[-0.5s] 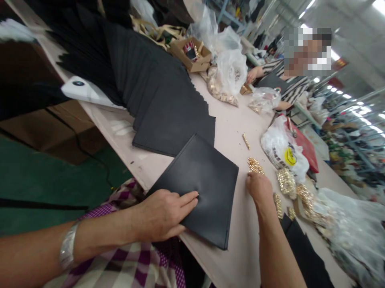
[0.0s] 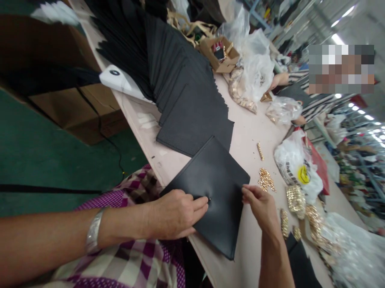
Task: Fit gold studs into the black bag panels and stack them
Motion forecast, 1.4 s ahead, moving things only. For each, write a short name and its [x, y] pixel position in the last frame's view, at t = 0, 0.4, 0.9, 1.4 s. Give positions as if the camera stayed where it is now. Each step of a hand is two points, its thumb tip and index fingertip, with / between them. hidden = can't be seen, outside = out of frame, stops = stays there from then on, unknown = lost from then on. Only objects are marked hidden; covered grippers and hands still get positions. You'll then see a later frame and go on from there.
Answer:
gold stud: [243, 189] [209, 199] stops
left hand: [194, 232]/[208, 208] [196, 232]/[204, 211] [196, 233]/[202, 212] [195, 219]/[196, 218]
right hand: [244, 188]/[242, 188] [212, 200]/[210, 203] [209, 199]/[211, 202] [218, 193]/[222, 195]

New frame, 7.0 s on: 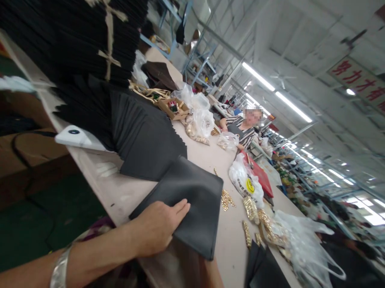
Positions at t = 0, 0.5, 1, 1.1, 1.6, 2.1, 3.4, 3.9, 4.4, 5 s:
black bag panel: [185, 205] [178, 213] [175, 212] [175, 211] [177, 213] [172, 213] [176, 213] hidden hidden hidden
gold stud: hidden hidden hidden hidden [184, 219] [175, 218] [179, 214] hidden hidden hidden
handful of gold stud parts: hidden hidden hidden hidden hidden hidden hidden [166, 221] [151, 212] [145, 219]
left hand: [164, 233]/[190, 209] [165, 244]/[181, 221] [166, 250]/[181, 224] [168, 250]/[181, 224] [175, 248]/[175, 232] [173, 244]/[177, 232] [163, 234]/[179, 226] [169, 223]/[180, 202] [152, 218]/[162, 190] [138, 232]/[155, 190]

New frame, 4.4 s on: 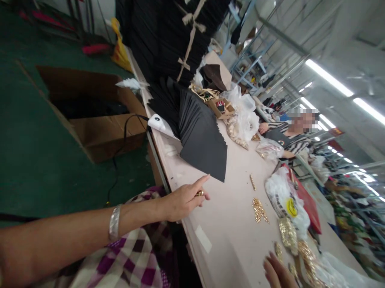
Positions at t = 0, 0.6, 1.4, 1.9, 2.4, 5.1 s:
black bag panel: [206, 152] [206, 152] [206, 152] [206, 152] [206, 152] [218, 213]
handful of gold stud parts: [200, 194] [195, 197] hidden hidden [176, 177] hidden
left hand: [201, 199]/[210, 178] [188, 205]/[205, 176] unknown

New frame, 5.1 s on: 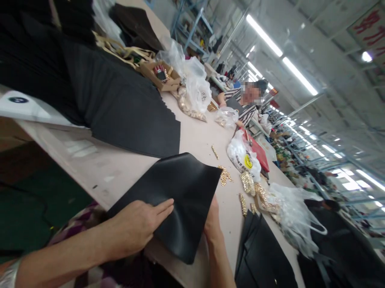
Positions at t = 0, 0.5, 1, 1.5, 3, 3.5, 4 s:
black bag panel: [173, 202] [169, 203] [167, 205] [167, 204] [168, 202] [178, 216] hidden
gold stud: hidden hidden [218, 170] [176, 208] [173, 209] [178, 219] hidden
left hand: [143, 226]/[174, 208] [150, 238]/[170, 212] [154, 246]/[169, 215] [156, 245]/[165, 221] [155, 232]/[164, 223] [162, 240]/[181, 227] [165, 243]/[181, 204]
right hand: [203, 193]/[204, 187] [218, 175]/[216, 174] [219, 173]/[219, 173] [175, 205]/[173, 207] [169, 208]/[174, 203] [213, 216]/[215, 204] unknown

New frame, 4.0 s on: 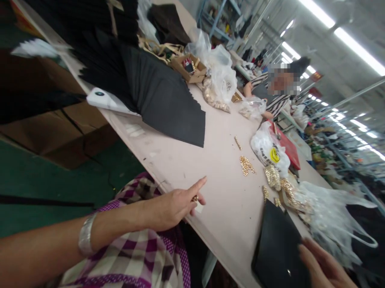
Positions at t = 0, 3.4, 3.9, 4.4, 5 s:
black bag panel: [176, 116] [192, 177] [191, 178] [190, 180] [190, 175]
gold stud: hidden hidden hidden [234, 178] [194, 179]
left hand: [196, 205]/[208, 179] [178, 196]/[197, 184] unknown

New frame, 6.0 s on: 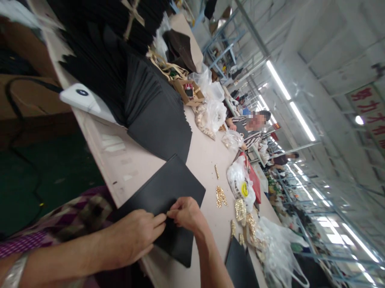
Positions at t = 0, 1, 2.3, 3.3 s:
black bag panel: [165, 210] outside [237, 252] hidden
gold stud: [167, 214] outside hidden hidden
left hand: [152, 246]/[163, 236] [163, 253]/[184, 220] [136, 232]/[170, 205] [130, 155]/[125, 148]
right hand: [168, 216]/[169, 217] outside [154, 223]/[152, 228] [174, 150]/[172, 148]

